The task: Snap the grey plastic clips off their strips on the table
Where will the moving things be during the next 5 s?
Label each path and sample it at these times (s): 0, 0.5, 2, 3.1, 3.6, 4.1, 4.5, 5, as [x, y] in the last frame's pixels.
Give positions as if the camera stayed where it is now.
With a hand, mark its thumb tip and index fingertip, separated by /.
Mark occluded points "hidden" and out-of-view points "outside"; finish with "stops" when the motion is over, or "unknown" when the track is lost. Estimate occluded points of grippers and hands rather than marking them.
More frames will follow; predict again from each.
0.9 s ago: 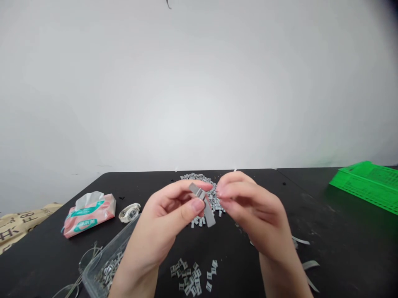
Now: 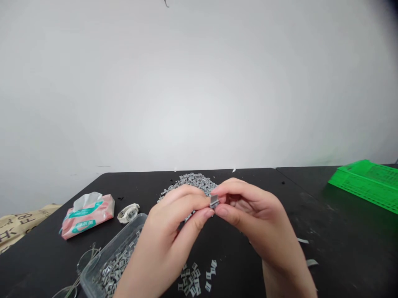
grey strip with plastic clip: [214, 202] [210, 211] [215, 211] hidden hidden hidden hidden hidden
left hand: [206, 205]/[217, 219] [204, 211]/[220, 219] [215, 211]/[212, 232] [205, 195]/[201, 197] unknown
right hand: [211, 209]/[212, 199] [208, 219]/[216, 212] [212, 208]/[211, 219] [204, 184]/[203, 187] [209, 188]/[206, 185] [196, 198]/[193, 205] [201, 224]/[192, 231] [248, 239]/[249, 221]

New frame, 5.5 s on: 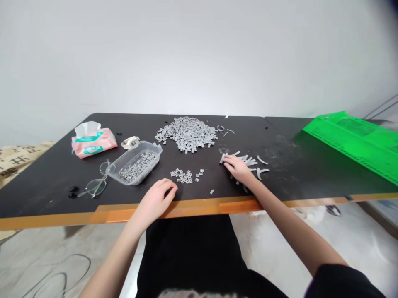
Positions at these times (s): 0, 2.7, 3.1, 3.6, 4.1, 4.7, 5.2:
grey strip: hidden hidden [219, 103] [211, 104] [212, 105] [215, 100] [212, 102]
small grey plastic clip: hidden hidden [215, 98] [209, 103] [212, 106] [214, 100] [215, 103]
left hand: [176, 186]/[177, 193] [184, 142]/[190, 143] [213, 96]/[214, 95] [207, 102]/[211, 103] [207, 108]/[213, 102] [209, 103]/[213, 98] [214, 105]/[215, 97]
right hand: [225, 163]/[220, 161] [206, 104]/[204, 109] [219, 99]/[219, 109] [207, 104]/[210, 110] [213, 96]/[210, 113] [224, 97]/[221, 93] [219, 106]/[218, 106]

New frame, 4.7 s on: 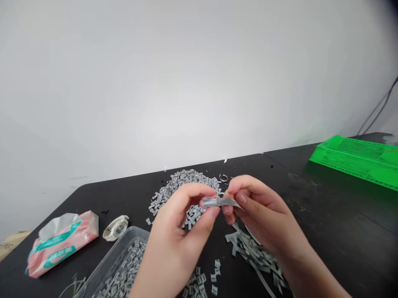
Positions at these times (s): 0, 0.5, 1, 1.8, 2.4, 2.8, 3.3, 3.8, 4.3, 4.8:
grey strip: [221, 202] [218, 207] [216, 208] [212, 204] [213, 196] [208, 200] [216, 208] [219, 215] [217, 197] [226, 200]
small grey plastic clip: [219, 202] [223, 209] [221, 209] [220, 204] [215, 201] [207, 196] [210, 203] [217, 206] [219, 198] [227, 200]
left hand: [213, 203]/[217, 197] [222, 211]/[221, 202] [217, 209]/[219, 200] [217, 206]/[217, 193] [216, 204]/[212, 186] [211, 196]/[204, 182] [214, 203]/[208, 186] [216, 204]/[212, 190] [209, 201]/[222, 193] [215, 201]/[227, 193]
right hand: [233, 198]/[227, 195] [230, 214]/[228, 212] [221, 211]/[226, 205] [217, 200]/[216, 200] [216, 203]/[215, 195] [216, 217]/[223, 219] [230, 233]/[227, 214] [223, 219]/[215, 223] [220, 204]/[222, 199] [225, 201]/[224, 197]

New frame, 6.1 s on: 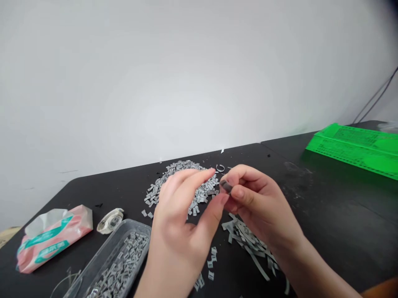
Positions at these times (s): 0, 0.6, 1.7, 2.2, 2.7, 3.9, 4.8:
grey strip: [226, 186] [222, 197] hidden hidden hidden hidden hidden
small grey plastic clip: [226, 186] [222, 197] hidden hidden hidden hidden hidden
grey strip: hidden hidden hidden [216, 198] [222, 201] [223, 194] [225, 200]
small grey plastic clip: hidden hidden hidden hidden hidden [215, 191] [225, 200]
left hand: [217, 193]/[219, 179] [218, 199]/[232, 206] [236, 234]/[230, 225] [211, 210]/[213, 217] unknown
right hand: [228, 189]/[230, 188] [216, 202]/[235, 194] [222, 199]/[227, 201] [225, 207]/[229, 212] [231, 201]/[232, 205] [228, 196]/[228, 190] [224, 198]/[226, 190]

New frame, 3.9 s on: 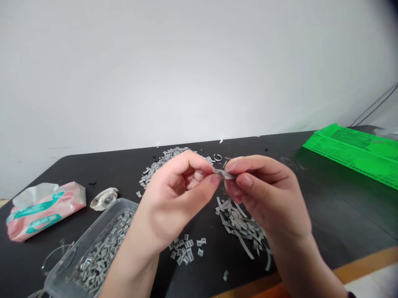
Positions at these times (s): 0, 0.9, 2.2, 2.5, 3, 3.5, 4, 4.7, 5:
grey strip: [226, 175] [228, 181] [234, 182] [237, 189] [223, 187] [223, 172] [221, 160] [227, 162] [223, 165]
small grey plastic clip: [217, 172] [228, 182] [230, 181] [236, 189] [231, 189] [224, 172] [221, 163] [224, 165] [220, 167]
left hand: [216, 175]/[212, 180] [222, 183]/[233, 182] [231, 184]/[237, 173] [236, 191]/[248, 180] [227, 191]/[234, 189] [214, 173]/[221, 170] [222, 160]/[226, 161] [222, 165]/[231, 162] [226, 172]/[235, 166]
right hand: [231, 177]/[232, 170] [227, 179]/[230, 171] [242, 189]/[248, 175] [256, 193]/[247, 191] [231, 192]/[239, 186] [230, 165]/[226, 162] [226, 174]/[232, 168] [218, 170]/[225, 169] [217, 171]/[229, 173]

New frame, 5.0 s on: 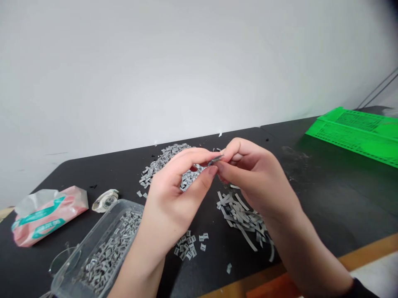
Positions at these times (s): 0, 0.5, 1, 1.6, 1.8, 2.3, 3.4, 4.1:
grey strip: [215, 160] [214, 159] [208, 156] [213, 168] [215, 172] [218, 166] [217, 174] [215, 170]
small grey plastic clip: [212, 162] [211, 162] hidden hidden hidden [216, 169] [218, 174] [215, 171]
left hand: [218, 167]/[226, 160] [211, 162]/[215, 165] [202, 156]/[205, 173] [213, 160]/[210, 184] [212, 161]/[216, 186] [214, 169]/[213, 185] [215, 178]/[217, 187] [211, 173]/[212, 191]
right hand: [209, 167]/[222, 168] [208, 174]/[218, 171] [226, 162]/[235, 170] [208, 178]/[216, 175] [210, 175]/[219, 175] [224, 160]/[220, 160] [222, 166]/[221, 176] [215, 172]/[214, 167]

